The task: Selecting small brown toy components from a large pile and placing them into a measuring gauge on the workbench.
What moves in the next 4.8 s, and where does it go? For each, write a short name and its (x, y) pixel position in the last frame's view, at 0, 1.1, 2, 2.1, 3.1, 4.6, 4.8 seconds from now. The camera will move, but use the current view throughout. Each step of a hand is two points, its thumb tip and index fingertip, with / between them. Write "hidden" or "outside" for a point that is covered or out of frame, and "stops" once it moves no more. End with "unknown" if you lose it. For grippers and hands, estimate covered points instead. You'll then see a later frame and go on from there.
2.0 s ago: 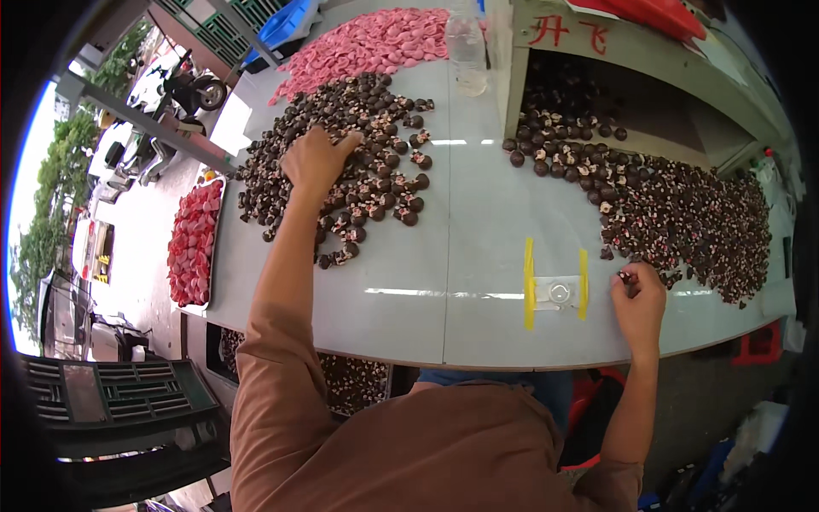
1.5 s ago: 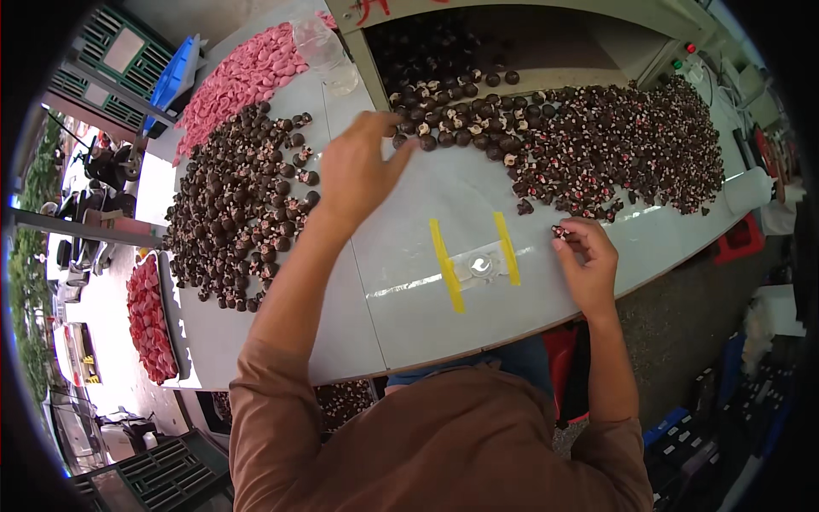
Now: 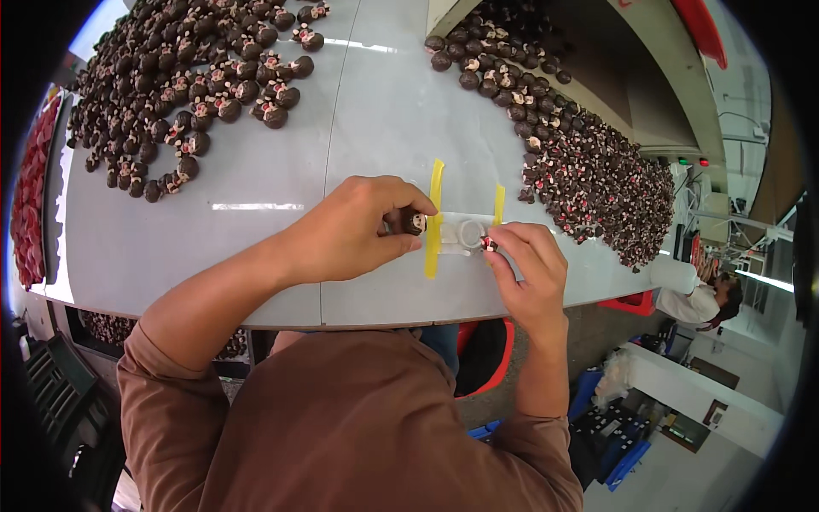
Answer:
round brown doll head: (413, 221) (422, 231) hidden hidden (410, 259) hidden hidden
small brown and red doll body: (489, 243) (486, 244) (451, 261) (452, 261) (409, 243) hidden hidden
right hand: (493, 252)/(496, 231) (493, 251)/(490, 227) (451, 268)/(460, 248) (451, 269)/(460, 248) (533, 266)/(541, 257) (505, 234)/(515, 220) (507, 235)/(519, 218)

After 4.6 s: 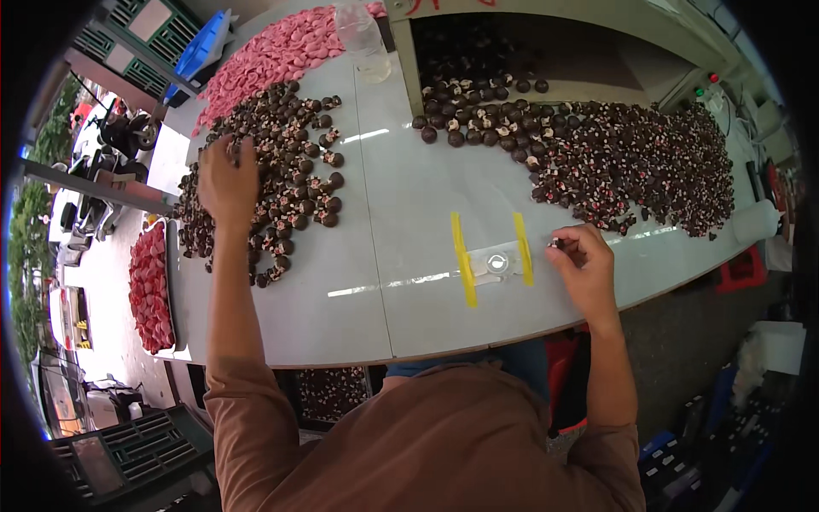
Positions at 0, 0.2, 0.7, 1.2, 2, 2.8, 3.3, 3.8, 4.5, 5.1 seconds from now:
round brown doll head: hidden hidden (425, 202) (447, 274) (451, 285) (463, 296) (460, 298) (448, 314) (416, 280) (411, 269)
small brown and red doll body: (557, 243) (562, 244) (545, 255) (519, 269) (515, 269) (469, 293) (471, 298) (449, 300) (411, 268) (406, 256)
left hand: (254, 143)/(232, 142) (428, 138)/(396, 130) (427, 211)/(425, 190) (444, 291)/(454, 268) (452, 300)/(455, 274) (459, 313)/(465, 288) (462, 317)/(468, 283) (457, 321)/(449, 293) (430, 281)/(404, 272) (424, 269)/(402, 261)
right hand: (551, 255)/(554, 238) (554, 254)/(558, 234) (545, 265)/(546, 243) (528, 277)/(519, 256) (526, 273)/(512, 255) (474, 299)/(470, 280) (478, 306)/(473, 285) (518, 292)/(528, 277) (685, 171)/(704, 165) (632, 177)/(658, 166)

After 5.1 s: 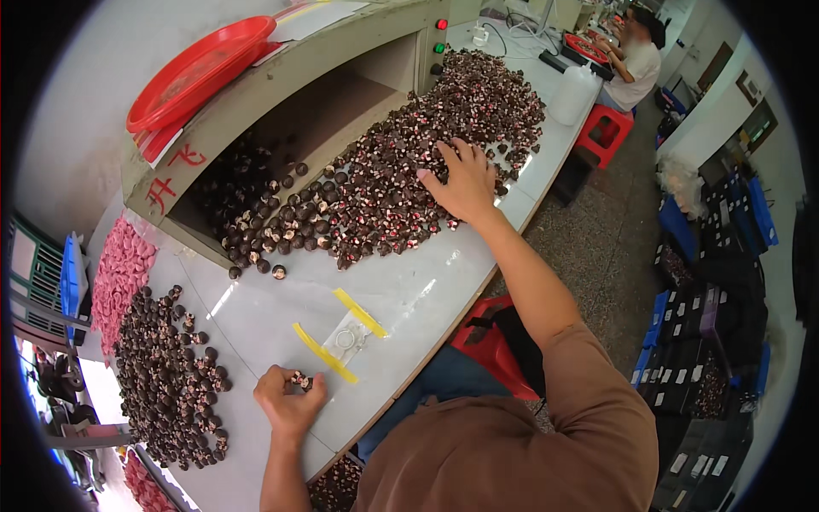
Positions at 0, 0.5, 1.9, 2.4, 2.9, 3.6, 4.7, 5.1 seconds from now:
round brown doll head: (279, 271) (279, 271) (279, 271) (279, 271) (279, 271) (277, 335) (298, 370) (327, 368)
small brown and red doll body: hidden hidden hidden hidden hidden (460, 280) (455, 301) (427, 303)
left hand: (314, 376)/(294, 382) (311, 378)/(291, 383) (310, 371)/(289, 377) (175, 403)/(163, 415) (177, 356)/(163, 355) (292, 338)/(282, 321) (317, 373)/(306, 364) (343, 374)/(334, 359)
right hand: (423, 174)/(442, 143) (417, 191)/(436, 154) (388, 245)/(395, 192) (469, 209)/(483, 180) (466, 208)/(477, 182) (462, 286)/(466, 259) (462, 307)/(456, 296) (432, 314)/(423, 296)

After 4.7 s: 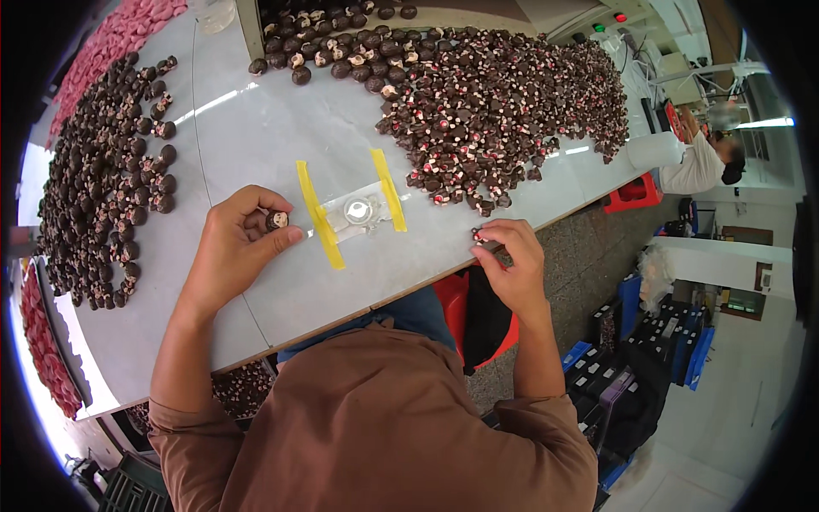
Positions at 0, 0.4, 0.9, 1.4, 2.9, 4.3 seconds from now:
round brown doll head: (276, 220) (313, 234) (306, 239) (315, 241) (334, 254) (284, 250)
small brown and red doll body: (480, 236) (461, 222) (405, 212) (390, 213) (353, 258) (278, 237)
left hand: (292, 234)/(284, 216) (327, 250)/(323, 225) (324, 254)/(320, 224) (328, 255)/(329, 224) (341, 272)/(343, 245) (304, 248)/(275, 236)
right hand: (480, 246)/(487, 232) (456, 235)/(464, 213) (411, 218)/(401, 194) (405, 214)/(381, 195) (362, 262)/(347, 240) (447, 209)/(442, 188)

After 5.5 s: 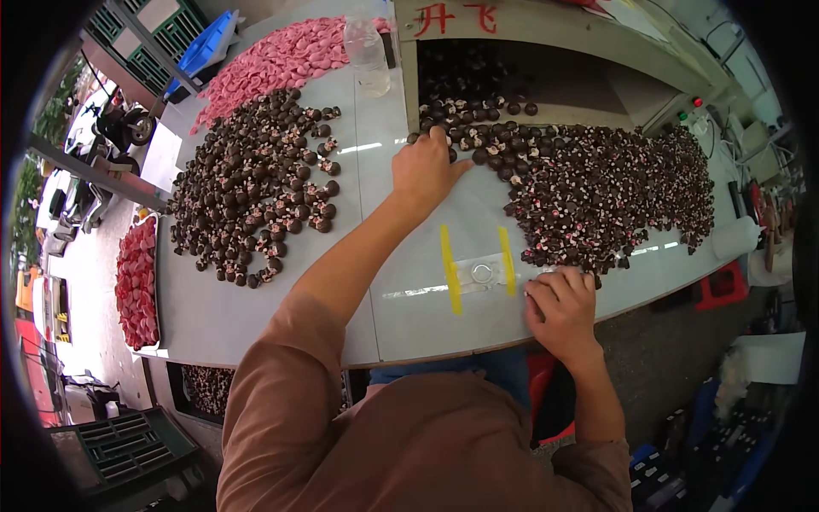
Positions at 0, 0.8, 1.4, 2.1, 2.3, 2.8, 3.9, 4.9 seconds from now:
round brown doll head: hidden (421, 269) (424, 283) (427, 284) (435, 291) (442, 298) (426, 306) hidden
small brown and red doll body: hidden (526, 288) (508, 277) (503, 278) (485, 300) (465, 302) (430, 300) hidden
small brown and red doll body: hidden hidden hidden hidden hidden hidden (561, 274) (526, 262)
left hand: (461, 162)/(433, 150) (436, 285)/(436, 262) (443, 299)/(445, 279) (445, 305)/(445, 283) (451, 312)/(454, 289) (455, 319)/(456, 297) (439, 313)/(426, 297) (277, 136)/(248, 138)
right hand: (534, 297)/(532, 286) (521, 299)/(520, 278) (513, 282)/(506, 264) (511, 282)/(502, 264) (491, 306)/(487, 285) (469, 309)/(467, 289) (564, 281)/(564, 272) (526, 267)/(528, 250)

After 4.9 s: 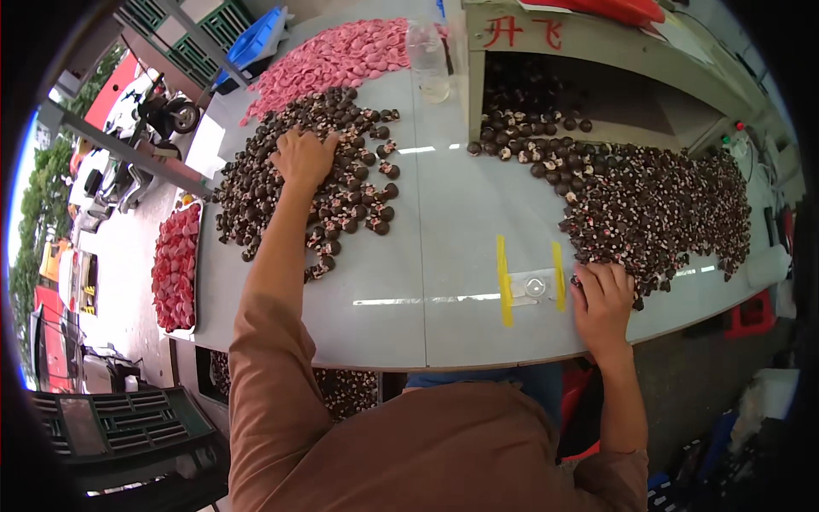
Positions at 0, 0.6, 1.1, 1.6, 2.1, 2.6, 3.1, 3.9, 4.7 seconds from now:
round brown doll head: (475, 148) (472, 151) (482, 275) (484, 287) (483, 289) (490, 292) (493, 299) (499, 310) (499, 308)
small brown and red doll body: (576, 280) (572, 299) (592, 309) (596, 308) (603, 312) (571, 298) (557, 294) (533, 318) (513, 314)
left hand: (337, 133)/(306, 132) (478, 157)/(467, 139) (484, 287)/(481, 269) (490, 301)/(489, 285) (487, 303)/(487, 286) (494, 310)/(500, 288) (497, 313)/(501, 288) (501, 330)/(501, 304) (504, 328)/(499, 301)
right hand: (575, 286)/(579, 268) (568, 307)/(575, 289) (585, 314)/(588, 299) (590, 319)/(595, 300) (593, 318)/(602, 295) (575, 304)/(570, 286) (566, 298)/(557, 281) (539, 324)/(536, 304) (516, 322)/(518, 300)

